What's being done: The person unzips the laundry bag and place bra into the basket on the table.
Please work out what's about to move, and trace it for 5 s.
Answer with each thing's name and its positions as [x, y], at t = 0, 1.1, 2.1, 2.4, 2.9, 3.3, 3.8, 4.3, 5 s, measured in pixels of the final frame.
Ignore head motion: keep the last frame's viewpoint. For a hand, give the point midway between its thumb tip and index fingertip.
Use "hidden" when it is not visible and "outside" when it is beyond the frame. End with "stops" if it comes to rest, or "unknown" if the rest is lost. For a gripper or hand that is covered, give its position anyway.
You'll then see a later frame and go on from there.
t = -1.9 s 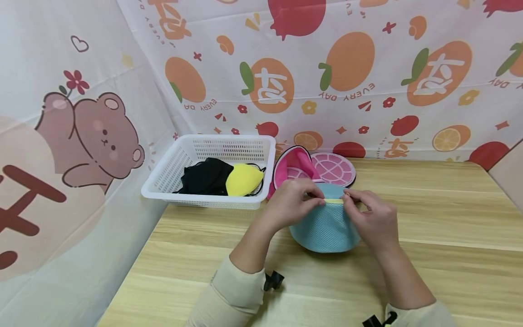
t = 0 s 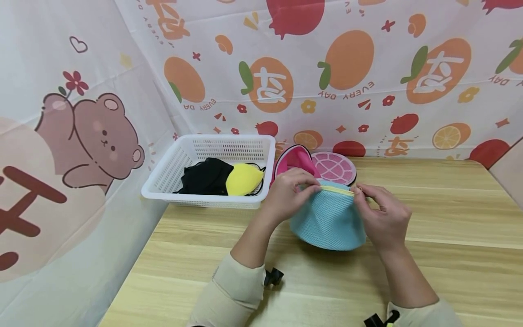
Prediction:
left hand: [308, 188] [313, 187] [325, 197] [312, 186] [310, 185] [321, 197] [307, 189] [322, 197] [316, 193]
right hand: [345, 187] [345, 187] [335, 191] [342, 187] [339, 187] [331, 192] [341, 190] [333, 192] [338, 190]

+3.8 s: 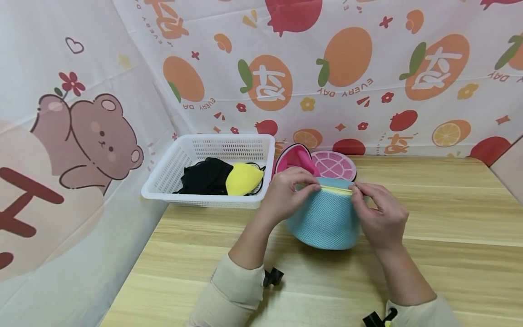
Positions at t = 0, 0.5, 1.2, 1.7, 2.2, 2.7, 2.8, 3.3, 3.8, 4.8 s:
light blue mesh laundry bag: [324, 216] [328, 220] [326, 218] [327, 214] [328, 224] [324, 219] [324, 218] [325, 216] [330, 221] [342, 226]
left hand: [307, 186] [322, 194] [317, 190] [307, 184] [327, 196] [317, 190] [315, 189] [313, 188] [315, 199] [326, 209]
right hand: [341, 186] [334, 188] [338, 187] [345, 184] [333, 189] [339, 186] [340, 185] [343, 184] [343, 185] [359, 177]

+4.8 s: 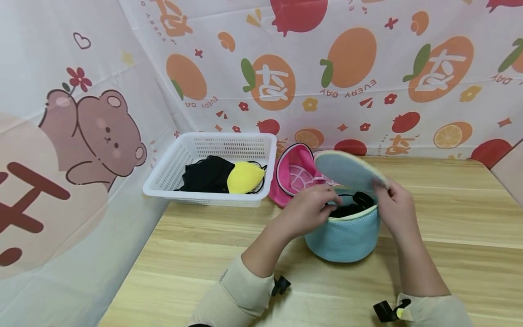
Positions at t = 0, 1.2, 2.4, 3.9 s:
light blue mesh laundry bag: [343, 227] [349, 237] [346, 237] [353, 219]
black bra: [353, 206] [362, 216] [346, 207] [218, 175]
left hand: [327, 209] [352, 223] [329, 214] [200, 166]
right hand: [361, 178] [358, 199] [357, 200] [384, 189]

